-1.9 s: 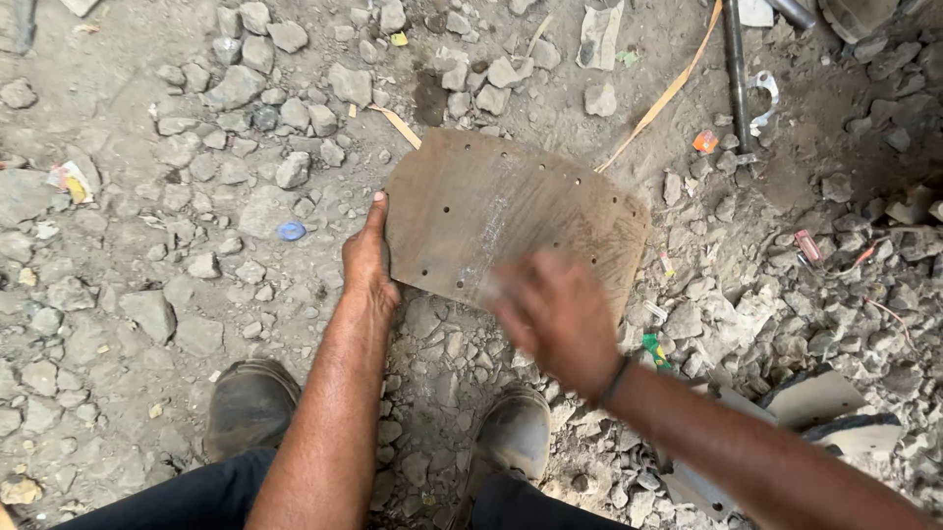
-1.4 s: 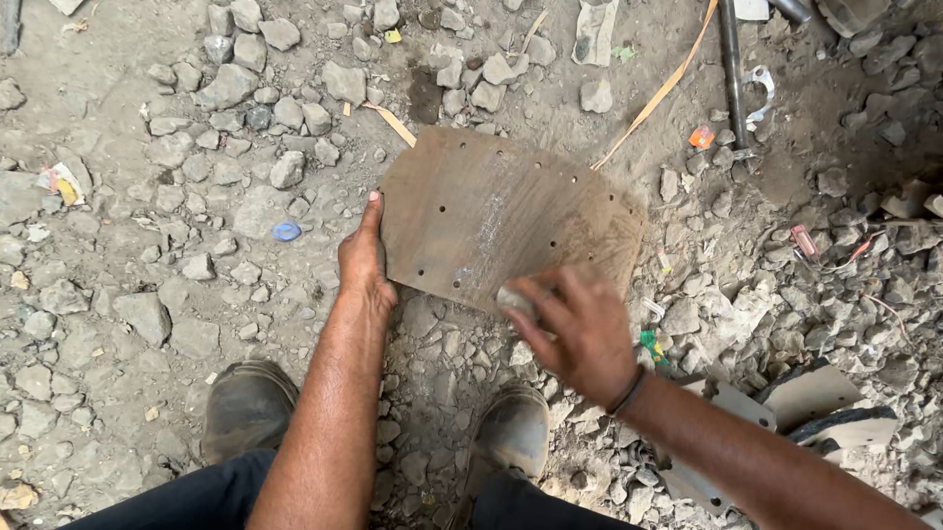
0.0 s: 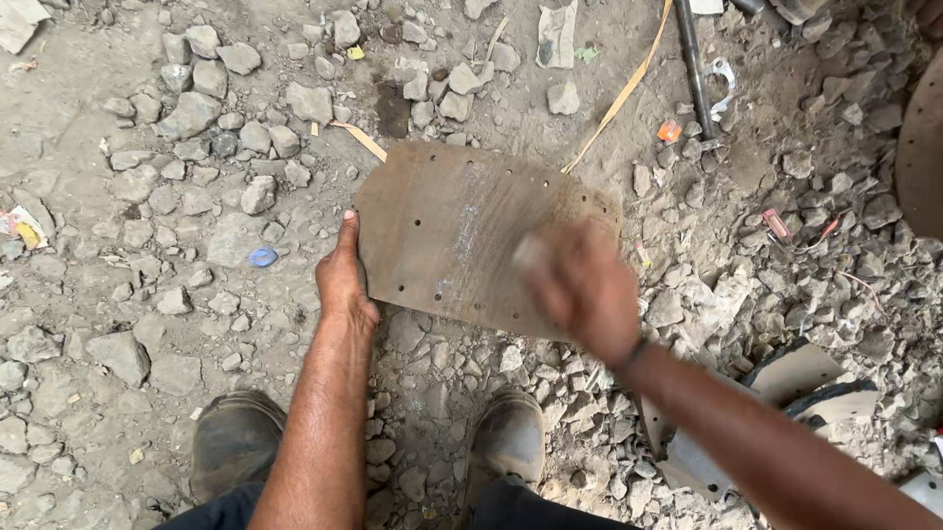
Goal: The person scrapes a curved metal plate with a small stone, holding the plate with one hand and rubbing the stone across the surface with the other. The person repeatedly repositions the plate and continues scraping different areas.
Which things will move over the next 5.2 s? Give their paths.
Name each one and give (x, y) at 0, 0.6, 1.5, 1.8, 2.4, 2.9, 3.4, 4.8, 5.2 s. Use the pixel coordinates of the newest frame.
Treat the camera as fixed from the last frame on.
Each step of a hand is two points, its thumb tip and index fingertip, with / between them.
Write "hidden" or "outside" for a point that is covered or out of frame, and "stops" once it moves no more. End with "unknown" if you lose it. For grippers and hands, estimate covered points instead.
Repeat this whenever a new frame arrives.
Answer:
small grey stone: (529, 255) (588, 182) (585, 215) (512, 275) (556, 214) (569, 179) (576, 182) (559, 175) (535, 169)
right hand: (530, 260)/(543, 233) (575, 195)/(587, 175) (583, 221)/(595, 202) (525, 272)/(536, 251) (554, 214)/(573, 214) (557, 191)/(568, 175) (564, 196)/(577, 174) (545, 182)/(554, 160) (524, 189)/(536, 167)

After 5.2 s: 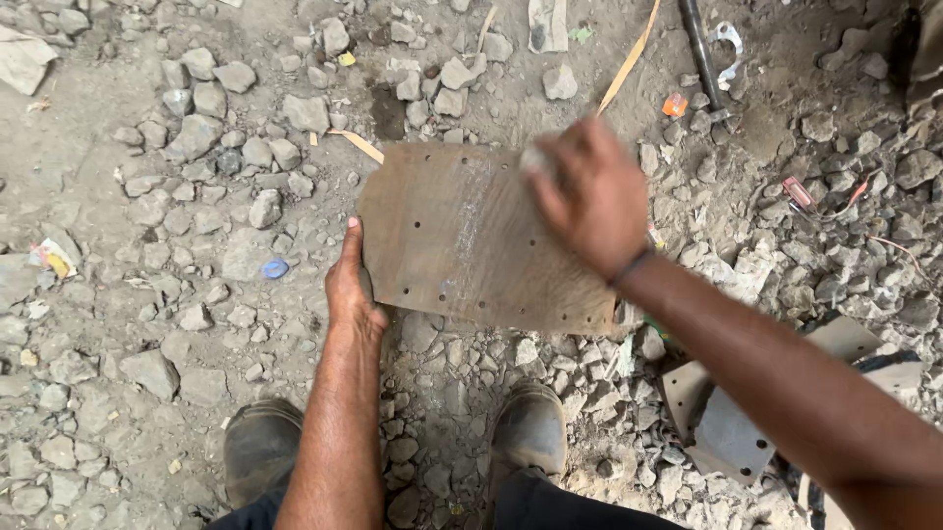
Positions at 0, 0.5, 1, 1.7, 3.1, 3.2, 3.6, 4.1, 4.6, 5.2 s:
curved rusty metal plate: (491, 237) (492, 237) (492, 236) (492, 235) (506, 249) (508, 248) (505, 250) (510, 248) (511, 245) (503, 242)
small grey stone: (535, 159) (528, 167) (503, 166) hidden (624, 201) (619, 201) (626, 193) (546, 241) (530, 264) (508, 272)
left hand: (354, 224)/(372, 238) (355, 222)/(376, 234) (354, 221)/(373, 237) (355, 224)/(374, 240) (452, 176)/(467, 146) (453, 176)/(467, 144) (452, 175)/(465, 145) (481, 183)/(469, 146) (485, 185)/(476, 149) (491, 184)/(480, 149)
right hand: (525, 181)/(535, 157) (516, 189)/(521, 168) (503, 181)/(507, 157) (476, 279)/(465, 254) (615, 196)/(634, 184) (612, 200)/(624, 192) (604, 184)/(622, 172) (546, 248)/(555, 219) (531, 270)/(530, 242) (522, 279)/(508, 249)

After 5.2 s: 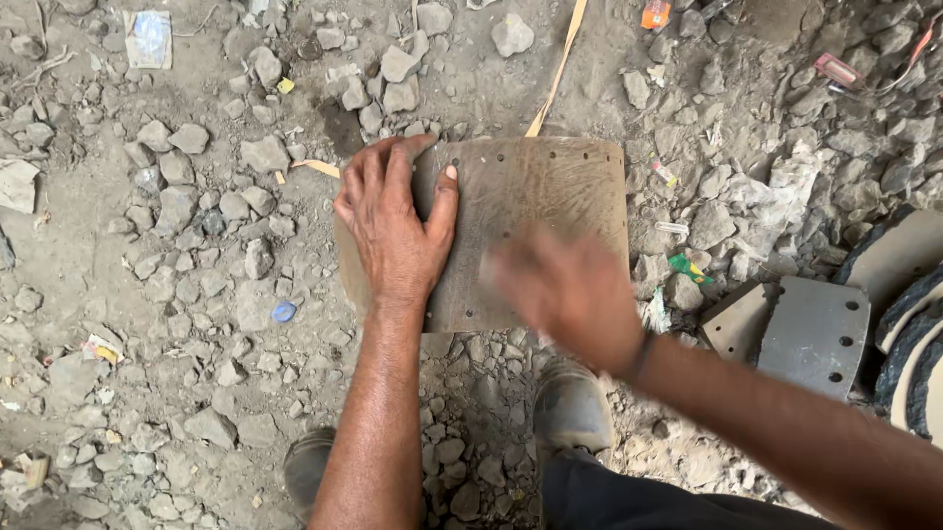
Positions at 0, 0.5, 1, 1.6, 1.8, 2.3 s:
small grey stone: (491, 268) (507, 246) (534, 199) (545, 130) (554, 173) (553, 225)
right hand: (510, 270)/(484, 245) (522, 253)/(503, 230) (531, 213)/(528, 174) (543, 145)/(549, 120) (555, 189)/(562, 169) (562, 251)/(560, 222)

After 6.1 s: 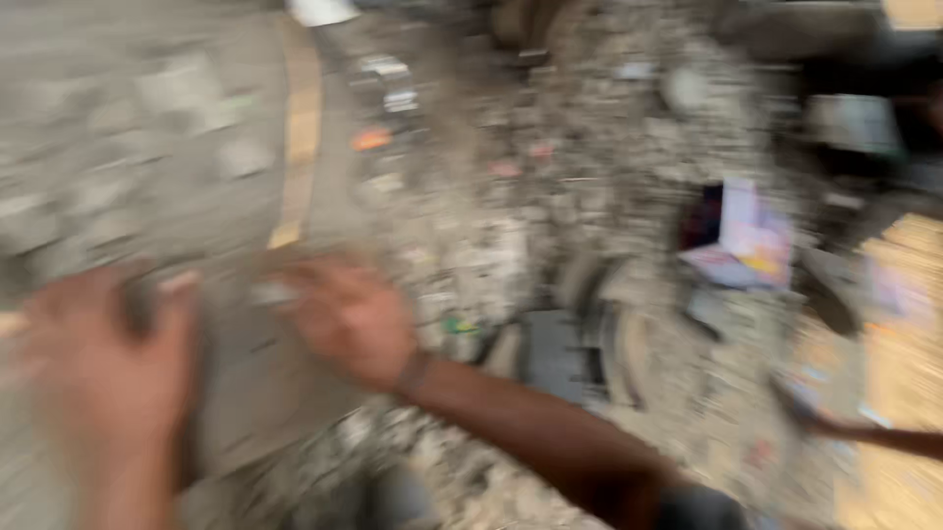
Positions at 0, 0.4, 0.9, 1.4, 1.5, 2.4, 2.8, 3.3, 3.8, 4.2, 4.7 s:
curved rusty metal plate: (228, 361) (229, 347) (233, 344) (234, 344) (234, 344) (237, 342) (236, 343) (239, 344) (241, 344) (237, 343) (233, 343)
small grey stone: (273, 293) (285, 257) (283, 244) (262, 260) (255, 253) (270, 244) (294, 276) (306, 280) (306, 265) (287, 364) (249, 351)
left hand: (174, 284)/(116, 270) (184, 273)/(146, 262) (185, 272)/(152, 260) (187, 269)/(153, 257) (186, 270)/(154, 257) (192, 269)/(155, 259) (191, 270)/(156, 258) (194, 271)/(157, 261) (195, 271)/(156, 263) (195, 270)/(160, 260) (188, 269)/(161, 258)
right hand: (292, 320)/(278, 285) (291, 272)/(280, 248) (291, 269)/(283, 246) (281, 282)/(263, 262) (281, 280)/(255, 256) (279, 268)/(272, 241) (303, 292)/(292, 267) (318, 295)/(308, 274) (326, 282)/(311, 266) (316, 367)/(280, 346) (265, 350)/(218, 322)

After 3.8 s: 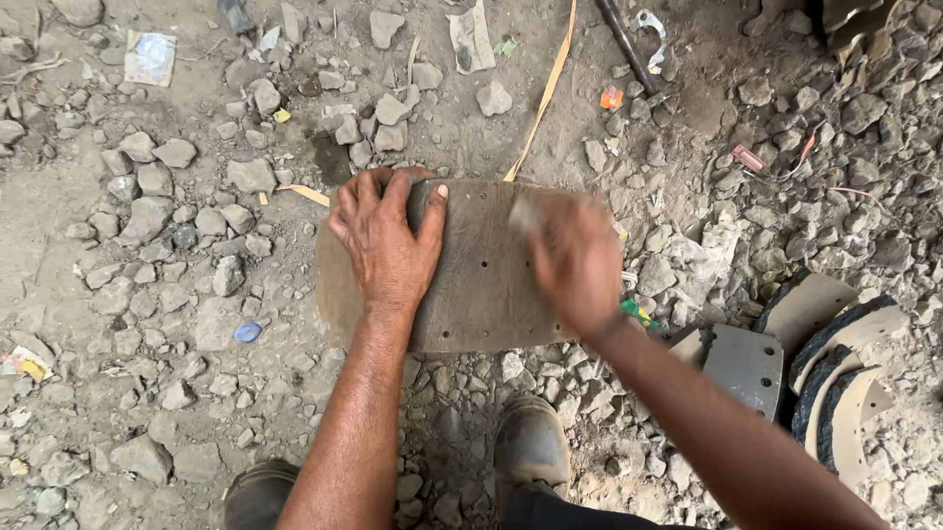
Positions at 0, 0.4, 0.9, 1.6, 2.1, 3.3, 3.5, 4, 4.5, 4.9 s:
small grey stone: (525, 215) (487, 296) (469, 275) (450, 295) (464, 276) (491, 156) (512, 216) (518, 239) (508, 231) (509, 230)
left hand: (443, 196)/(418, 182) (444, 195)/(421, 180) (440, 193)/(423, 179) (420, 187)/(427, 174) stops
right hand: (536, 236)/(529, 218) (507, 307)/(488, 279) (478, 278)/(456, 243) (477, 291)/(444, 265) (503, 282)/(476, 259) (489, 169)/(487, 144) (511, 233)/(509, 207) (514, 266)/(521, 222) (515, 244)/(510, 206) (514, 245)/(511, 215)

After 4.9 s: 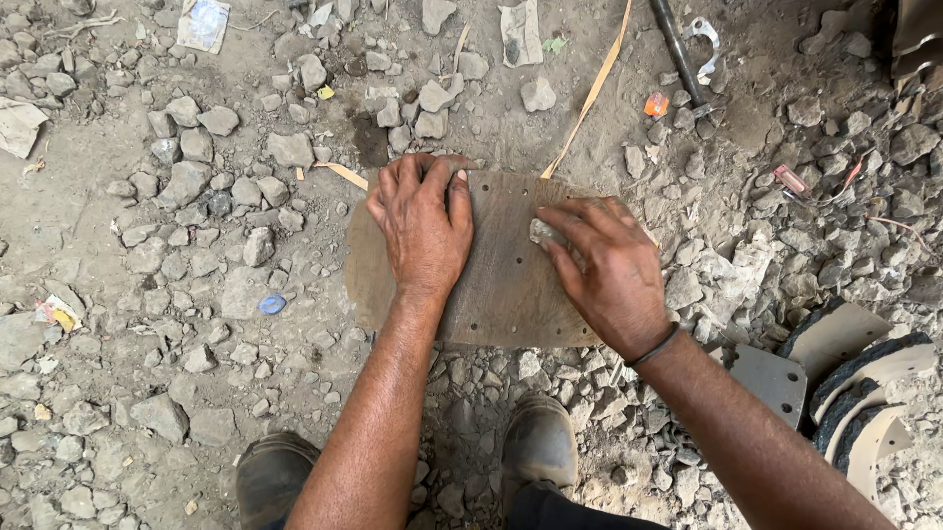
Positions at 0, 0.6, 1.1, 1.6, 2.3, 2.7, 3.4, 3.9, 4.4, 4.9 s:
small grey stone: (544, 231) (532, 204) (527, 180) (535, 171) (503, 320) (563, 210) (501, 318) (492, 335) (497, 296) (510, 246)
right hand: (548, 247)/(548, 217) (534, 230)/(527, 201) (528, 215)/(527, 188) (532, 206)/(532, 172) (515, 331)/(511, 305) (553, 231)/(564, 199) (522, 320)/(512, 288) (529, 340)/(513, 314) (520, 294)/(526, 268) (531, 254)/(542, 223)

